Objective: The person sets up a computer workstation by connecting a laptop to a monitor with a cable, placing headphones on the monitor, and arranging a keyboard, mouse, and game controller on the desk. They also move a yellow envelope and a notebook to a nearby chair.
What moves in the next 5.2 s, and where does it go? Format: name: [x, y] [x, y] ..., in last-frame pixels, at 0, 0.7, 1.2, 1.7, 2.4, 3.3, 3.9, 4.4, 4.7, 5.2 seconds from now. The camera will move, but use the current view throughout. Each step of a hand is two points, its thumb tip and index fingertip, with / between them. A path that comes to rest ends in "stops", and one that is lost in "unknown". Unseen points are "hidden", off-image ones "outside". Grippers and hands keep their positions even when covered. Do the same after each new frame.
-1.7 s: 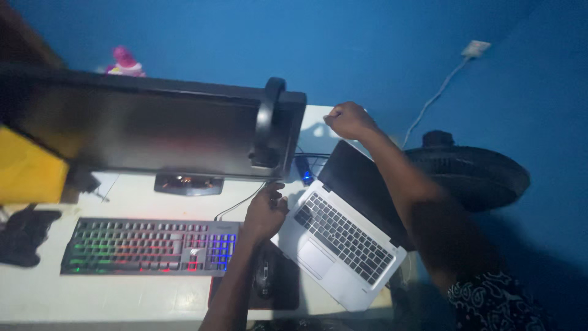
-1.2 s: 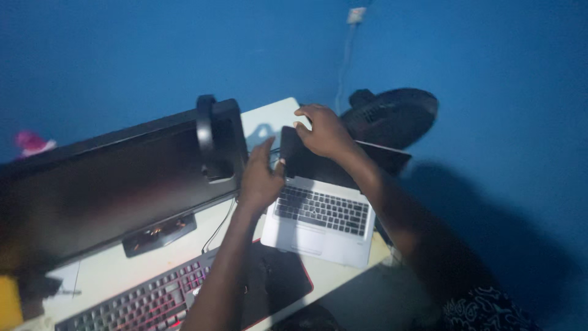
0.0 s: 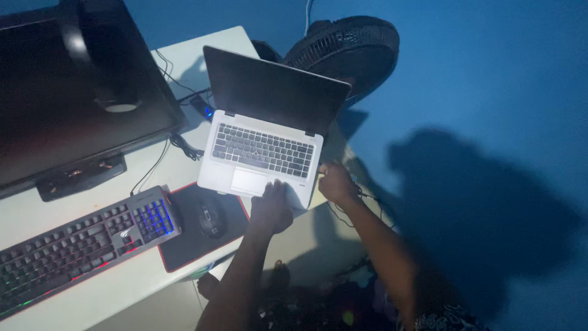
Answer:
left hand: [286, 212]/[282, 187] [283, 214]/[281, 185] [230, 196]/[211, 166] [231, 195]/[205, 163] [180, 179]/[164, 151] [191, 125]/[176, 106] [183, 107]/[166, 91] [177, 112]/[161, 107] [166, 111]/[150, 106] [167, 111]/[157, 110]
right hand: [324, 182]/[322, 172] [323, 175]/[315, 166] [302, 191]/[312, 183] [295, 195]/[306, 184] [194, 134]/[198, 128] [173, 58]/[162, 52] [171, 32]/[175, 27] [176, 63]/[183, 61] [155, 67]/[137, 70] [167, 74]/[164, 78]

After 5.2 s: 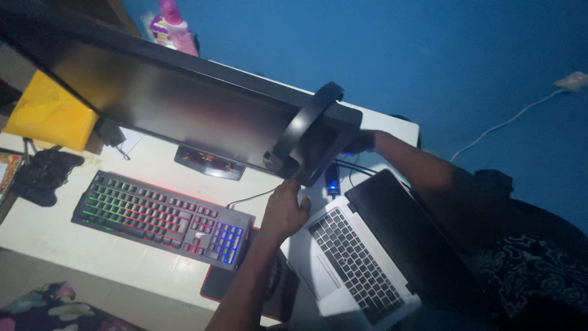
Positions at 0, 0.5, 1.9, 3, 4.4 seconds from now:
left hand: [307, 200]/[299, 189] [316, 211]/[317, 185] [278, 220]/[279, 198] [275, 220]/[283, 198] [252, 227]/[258, 195]
right hand: [329, 146]/[323, 144] [361, 142]/[356, 136] [301, 206]/[306, 201] [306, 203]/[307, 186] [304, 222]/[309, 205]

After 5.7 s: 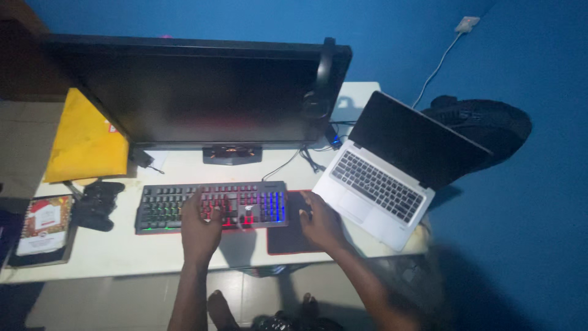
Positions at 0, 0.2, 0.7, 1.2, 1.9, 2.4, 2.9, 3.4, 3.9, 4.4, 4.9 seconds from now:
left hand: [217, 210]/[200, 189] [196, 214]/[179, 194] [152, 231]/[140, 222] [153, 231]/[140, 224] [157, 241]/[136, 223] [200, 260]/[184, 231] [178, 251]/[168, 215] [166, 250]/[157, 214] [168, 247]/[157, 212] [164, 234]/[143, 199] [158, 232]/[135, 199]
right hand: [304, 215]/[306, 195] [277, 214]/[281, 194] [278, 225]/[277, 210] [289, 225]/[290, 215] [285, 234]/[287, 214] [229, 265]/[237, 235] [210, 257]/[208, 225] [203, 258]/[205, 226] [251, 241]/[256, 215] [288, 209]/[295, 187] [286, 208]/[292, 189]

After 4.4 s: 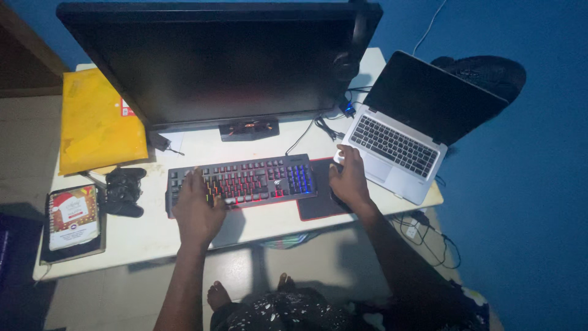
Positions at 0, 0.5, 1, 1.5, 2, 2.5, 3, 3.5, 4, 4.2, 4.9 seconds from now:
left hand: [219, 199]/[195, 167] [214, 197]/[188, 168] [182, 190]/[158, 160] [187, 194]/[166, 168] [199, 202]/[185, 195] [195, 197]/[191, 190] [200, 185]/[163, 174] [194, 202]/[146, 176] [149, 218]/[103, 196] [115, 221]/[72, 197] [118, 206]/[94, 201]
right hand: [332, 167]/[338, 146] [330, 167]/[333, 149] [311, 161]/[315, 145] [308, 167]/[310, 154] [309, 176]/[317, 156] [311, 179]/[317, 162] [308, 167]/[315, 149] [290, 164]/[299, 140] [245, 177]/[249, 150] [211, 185]/[218, 158] [168, 214]/[183, 187]

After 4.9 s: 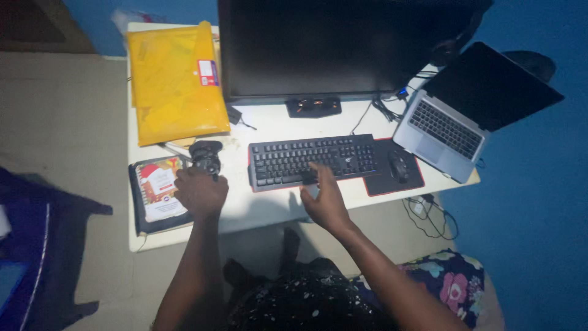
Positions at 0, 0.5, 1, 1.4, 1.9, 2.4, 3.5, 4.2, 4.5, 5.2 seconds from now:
black wired game controller: [206, 160] [221, 168] [249, 159] [331, 134] [337, 125] [332, 138] [341, 113] [352, 90] [346, 96] [355, 99]
left hand: [220, 180]/[195, 174] [228, 189]/[207, 176] [275, 176]/[252, 162] [357, 160]/[354, 124] [365, 106]/[360, 118] [360, 106]/[351, 129] [377, 68]/[369, 107] [394, 53]/[392, 94] [391, 56]/[382, 88] [396, 51]/[392, 93]
right hand: [302, 190]/[312, 164] [305, 186]/[309, 161] [345, 164]/[345, 147] [388, 106]/[369, 102] [397, 107]/[376, 107] [390, 104]/[385, 104] [396, 79]/[388, 87] [404, 87]/[386, 87] [397, 76]/[388, 90] [423, 59]/[406, 85]

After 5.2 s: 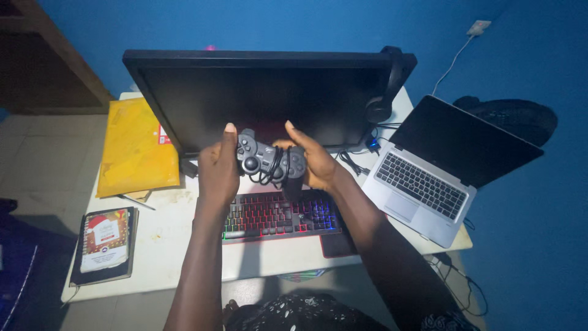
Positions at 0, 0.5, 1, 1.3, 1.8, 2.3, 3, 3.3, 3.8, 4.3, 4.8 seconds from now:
black wired game controller: [269, 159] [244, 142] [246, 147] [215, 117] [256, 144] [225, 123] [278, 162] [277, 190] [289, 171] [283, 139] [243, 149]
left hand: [229, 127]/[242, 162] [210, 122]/[228, 145] [212, 116]/[216, 146] [175, 107]/[195, 127] [215, 108]/[233, 139] [177, 109]/[210, 133] [248, 145]/[262, 154] [265, 150]/[274, 140] [273, 145]/[280, 158] [273, 128]/[273, 129] [225, 140]/[230, 140]
right hand: [293, 126]/[276, 151] [291, 124]/[302, 144] [317, 114]/[313, 121] [334, 152]/[332, 156] [297, 121]/[282, 141] [302, 173]/[312, 182] [295, 143]/[289, 144] [285, 170]/[285, 167] [305, 150]/[301, 157] [331, 121]/[300, 121] [284, 137]/[280, 146]

